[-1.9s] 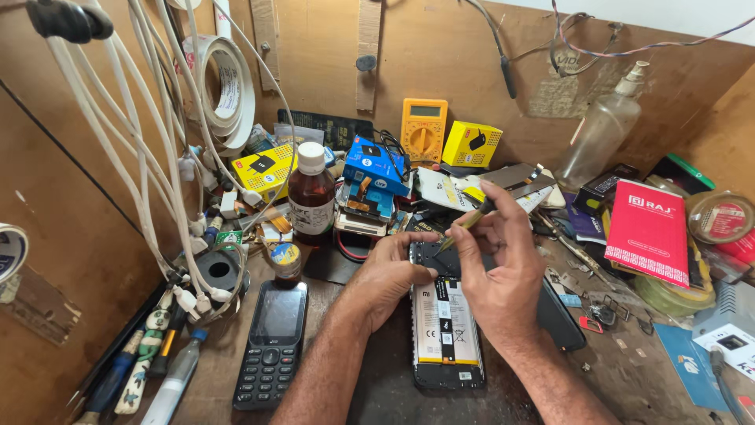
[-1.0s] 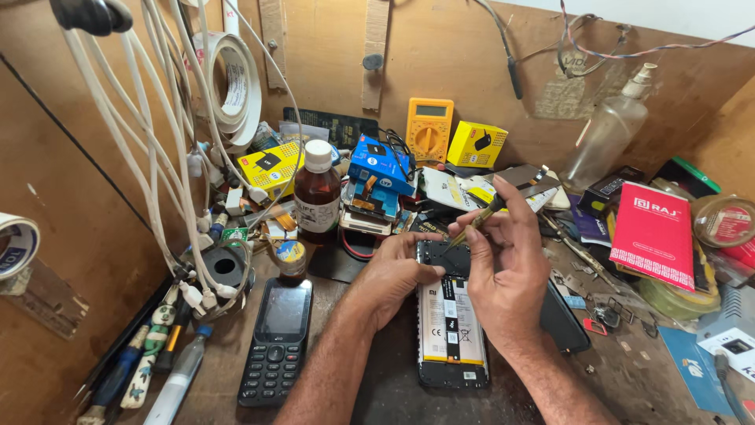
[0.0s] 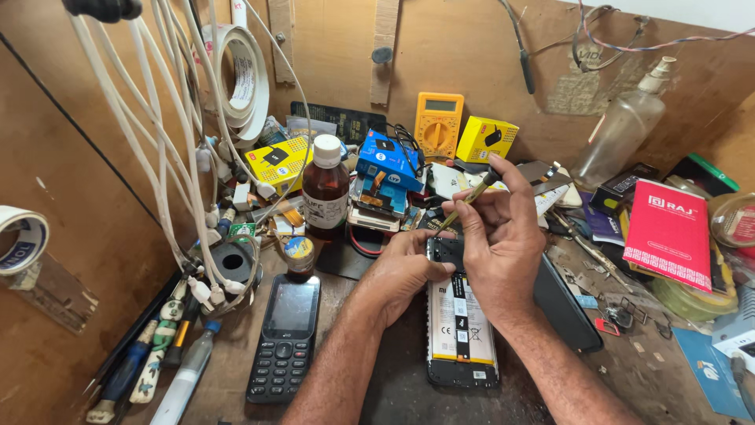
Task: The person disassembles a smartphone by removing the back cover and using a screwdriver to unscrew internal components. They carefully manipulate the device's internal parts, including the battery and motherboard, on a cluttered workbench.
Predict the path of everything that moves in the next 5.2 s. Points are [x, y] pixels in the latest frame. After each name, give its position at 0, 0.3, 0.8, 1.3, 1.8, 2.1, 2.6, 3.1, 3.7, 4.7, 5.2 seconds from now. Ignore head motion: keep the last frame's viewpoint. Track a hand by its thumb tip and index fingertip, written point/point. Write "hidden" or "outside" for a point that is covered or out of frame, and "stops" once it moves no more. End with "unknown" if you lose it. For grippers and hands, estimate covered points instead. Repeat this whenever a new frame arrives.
yellow-green precision screwdriver: [465, 203] [463, 203] [458, 203] [455, 204] [454, 206] [451, 206] [452, 205] [454, 201] [457, 201] [448, 206] [456, 204]
left hand: [451, 270]/[456, 241] [450, 271]/[455, 242] [449, 270]/[456, 243] [450, 269]/[453, 242] [444, 274]/[454, 249] [445, 273]/[454, 245] [444, 274]/[452, 254] [450, 281]/[449, 240] [454, 290]/[456, 248] stops
right hand: [461, 202]/[492, 158] [457, 206]/[487, 160] [448, 210]/[476, 163] [443, 216]/[470, 162] [436, 215]/[466, 162] [442, 216]/[463, 162] [434, 213]/[460, 160] [445, 200]/[467, 152] [448, 202]/[466, 156] [446, 197]/[460, 149] [457, 198]/[471, 146]

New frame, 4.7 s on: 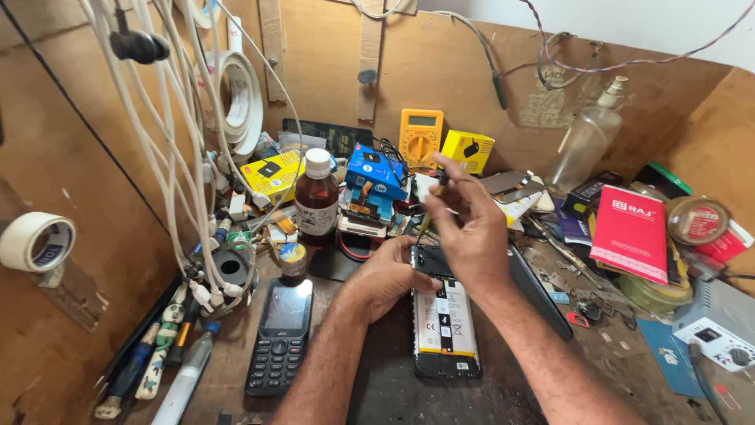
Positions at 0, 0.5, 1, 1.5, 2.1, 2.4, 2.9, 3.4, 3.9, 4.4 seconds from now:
opened smartphone with exposed battery: [442, 312] [444, 312] [444, 313] [444, 312] [448, 265] [480, 246] [532, 256] [532, 256] [494, 245] [432, 285]
yellow-green precision screwdriver: [429, 213] [437, 211] [467, 216] [578, 238] [586, 243] [590, 244] [596, 248] [596, 251] [593, 248] [575, 252]
left hand: [436, 288]/[434, 247] [436, 290]/[437, 250] [436, 290]/[437, 251] [440, 287]/[431, 249] [457, 235]/[481, 248] [486, 275]/[494, 234] [502, 283]/[526, 246] [494, 286]/[527, 244] [474, 276]/[495, 235] [444, 260]/[450, 252]
right hand: [427, 204]/[438, 161] [437, 204]/[448, 158] [475, 208]/[496, 167] [595, 234]/[632, 211] [603, 236]/[636, 217] [609, 235]/[639, 218] [616, 237]/[647, 224] [618, 238]/[648, 225] [613, 236]/[644, 221] [592, 236]/[630, 214]

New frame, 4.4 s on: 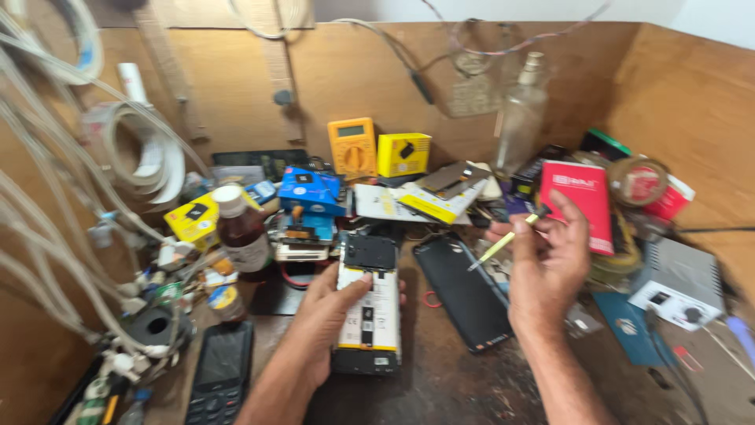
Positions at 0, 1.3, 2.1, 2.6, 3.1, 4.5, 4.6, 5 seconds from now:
opened smartphone with exposed battery: [368, 303] [373, 315] [376, 315] stops
yellow-green precision screwdriver: [506, 240] [455, 228] [394, 254] [370, 227] [360, 232] [347, 234] [344, 232] [342, 229]
left hand: [374, 276]/[383, 264] [367, 290]/[348, 239] [364, 292]/[351, 241] [366, 291]/[354, 245] stops
right hand: [519, 221]/[551, 191] [475, 247]/[460, 246] [391, 258]/[398, 256] [367, 226]/[379, 203] [357, 232]/[373, 192] [348, 226]/[354, 186] [347, 228]/[356, 185] [338, 227]/[346, 185]

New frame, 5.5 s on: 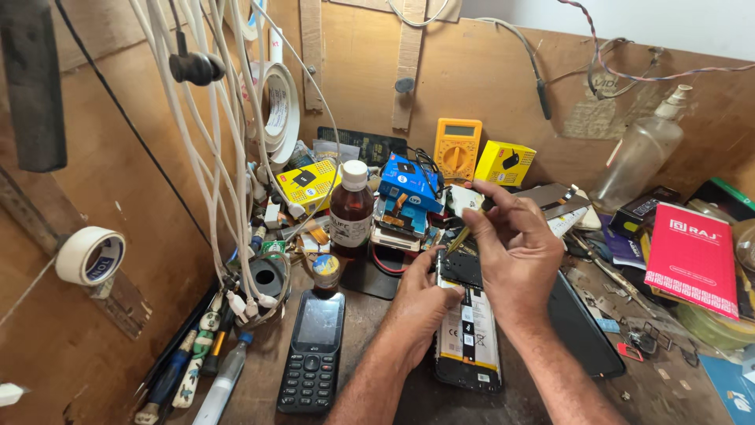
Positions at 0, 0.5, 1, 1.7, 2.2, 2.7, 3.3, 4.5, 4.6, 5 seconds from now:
yellow-green precision screwdriver: [466, 229] [468, 225] [465, 221] [509, 227] [602, 292] [589, 299] [631, 291] [591, 277] [596, 279] [558, 262]
right hand: [466, 211]/[479, 185] [477, 214]/[485, 177] [459, 222]/[481, 176] [512, 219]/[546, 174] [601, 282]/[648, 233] [582, 298]/[589, 280] [604, 294]/[611, 284] [567, 284]/[570, 273] [569, 282]/[569, 271] [551, 261]/[568, 235]

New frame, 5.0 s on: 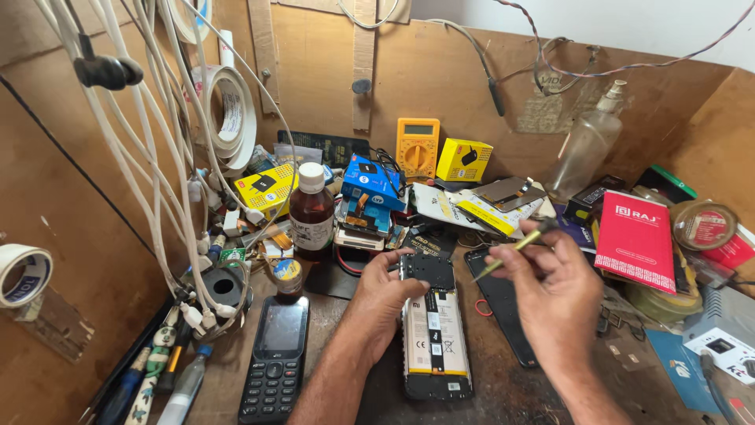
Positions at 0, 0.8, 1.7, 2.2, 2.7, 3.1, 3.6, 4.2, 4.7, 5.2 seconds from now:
yellow-green precision screwdriver: [511, 250] [483, 234] [476, 234] [475, 233] [497, 226] [552, 252] [543, 264] [572, 259] [551, 264] [520, 284]
right hand: [504, 250]/[519, 224] [475, 233]/[509, 193] [469, 236]/[496, 190] [478, 226]/[500, 183] [496, 226]/[528, 179] [552, 247]/[597, 201] [535, 268]/[542, 253] [565, 251]/[561, 256] [535, 264]/[533, 261] [515, 288]/[513, 274]

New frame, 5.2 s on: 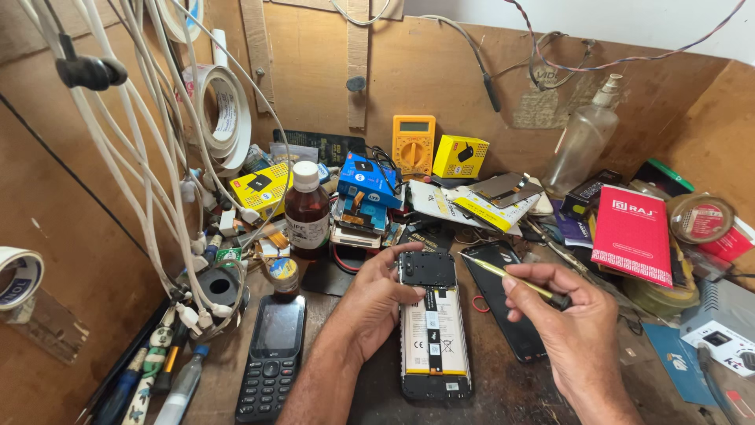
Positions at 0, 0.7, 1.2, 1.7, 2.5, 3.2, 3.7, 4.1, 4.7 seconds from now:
yellow-green precision screwdriver: [517, 281] [490, 303] [474, 317] [466, 317] [488, 323] [468, 309] [464, 304] [495, 312] [493, 224]
left hand: [419, 297]/[420, 247] [418, 295]/[419, 246] [416, 296]/[419, 248] [416, 294]/[420, 242] [416, 291]/[418, 244] [412, 286]/[414, 243] [410, 282]/[412, 242] [411, 285]/[414, 239] [414, 287]/[423, 249]
right hand: [511, 285]/[509, 271] [486, 306]/[477, 294] [470, 321]/[468, 306] [463, 329]/[464, 310] [486, 323]/[485, 306] [478, 330]/[475, 309] [475, 337]/[468, 306] [494, 319]/[503, 305] [497, 225]/[497, 219]

